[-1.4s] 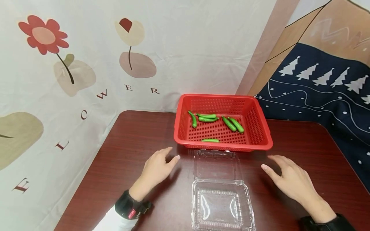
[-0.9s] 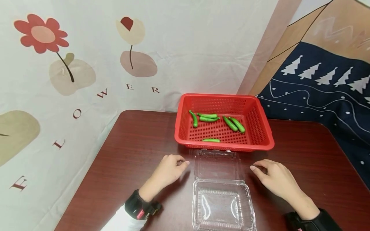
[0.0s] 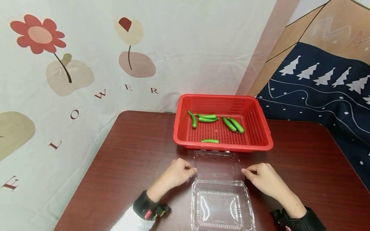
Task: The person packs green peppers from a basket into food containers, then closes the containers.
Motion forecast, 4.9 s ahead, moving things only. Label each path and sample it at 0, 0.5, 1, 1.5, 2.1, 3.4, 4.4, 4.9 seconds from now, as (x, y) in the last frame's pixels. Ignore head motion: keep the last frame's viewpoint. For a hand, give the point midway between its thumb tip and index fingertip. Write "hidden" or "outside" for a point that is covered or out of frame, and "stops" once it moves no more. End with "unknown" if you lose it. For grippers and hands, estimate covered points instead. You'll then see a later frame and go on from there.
clear plastic clamshell container: (220, 189) (220, 190) (219, 190) (220, 192) (220, 193) (218, 189) (212, 184) (207, 184)
left hand: (196, 175) (197, 176) (196, 178) (195, 178) (194, 182) (193, 176) (188, 173) (182, 174)
right hand: (250, 177) (248, 178) (248, 179) (248, 180) (248, 182) (244, 175) (249, 156) (243, 134)

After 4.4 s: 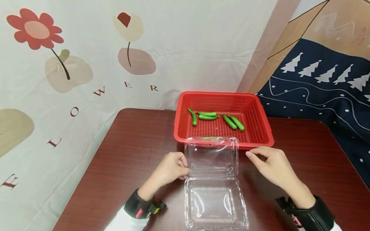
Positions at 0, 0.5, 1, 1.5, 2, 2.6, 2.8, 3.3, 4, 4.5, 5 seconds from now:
clear plastic clamshell container: (213, 182) (208, 182) (205, 182) (204, 181) stops
pair of green peppers: (234, 122) (234, 122) (234, 122) (234, 122) (234, 122) (232, 122) (233, 123) (234, 124) (236, 127) (238, 129) (235, 130)
left hand: (188, 171) (183, 172) (180, 171) (179, 171) stops
right hand: (249, 154) (244, 132) (241, 118) (240, 111) (237, 120) (232, 118) (232, 120) (232, 122) (237, 123) (237, 125) (236, 127)

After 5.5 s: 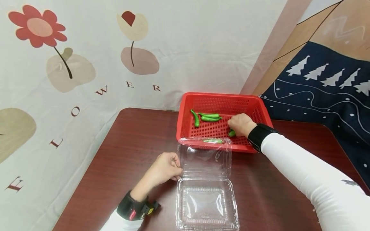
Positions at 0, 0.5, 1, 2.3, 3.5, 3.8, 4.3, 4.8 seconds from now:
clear plastic clamshell container: (205, 183) (206, 183) (201, 180) (196, 178) (194, 175) stops
pair of green peppers: (234, 132) (228, 122) (233, 112) (234, 124) (198, 176) (192, 186) (188, 188) (187, 188)
left hand: (181, 172) (180, 172) (176, 169) (173, 168) (171, 167) stops
right hand: (236, 131) (233, 125) (237, 117) (234, 128) (196, 180) (192, 188) (190, 192) (192, 194)

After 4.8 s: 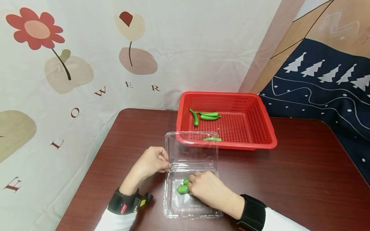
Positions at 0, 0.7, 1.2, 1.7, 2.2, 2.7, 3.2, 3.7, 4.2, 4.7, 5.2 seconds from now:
green pepper: (213, 139) (213, 139) (213, 139) (213, 139) (213, 139) (210, 138) (212, 136) (212, 131) (211, 130) (211, 137) (212, 129)
right hand: (192, 192) (195, 172) (217, 116) (213, 112) (209, 133) (213, 138) (216, 137) (215, 134) (215, 136) (217, 137) (214, 133)

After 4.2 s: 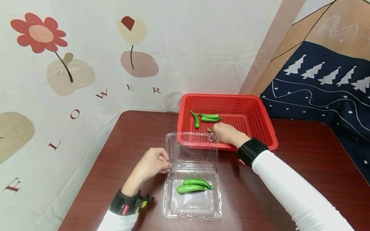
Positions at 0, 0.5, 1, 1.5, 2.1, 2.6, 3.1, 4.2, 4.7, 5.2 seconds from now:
green pepper: (212, 132) (212, 138) (212, 131) (215, 117) (219, 114) (212, 135) (195, 172) (190, 195) stops
right hand: (216, 138) (217, 139) (215, 134) (216, 122) (221, 120) (213, 141) (197, 176) (193, 201) (194, 196) (196, 167)

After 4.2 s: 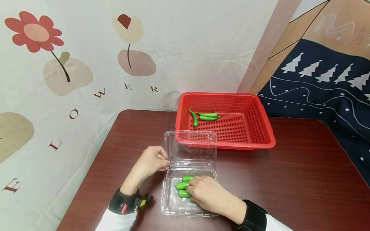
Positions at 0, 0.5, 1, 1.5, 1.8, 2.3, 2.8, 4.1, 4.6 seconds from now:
green pepper: (209, 118) (209, 118) (209, 118) (209, 118) (209, 118) (209, 118) (209, 118) (203, 114) (206, 105)
right hand: (191, 199) (192, 194) (194, 166) (198, 123) (199, 109) (203, 102) (203, 115) (210, 117) (212, 109)

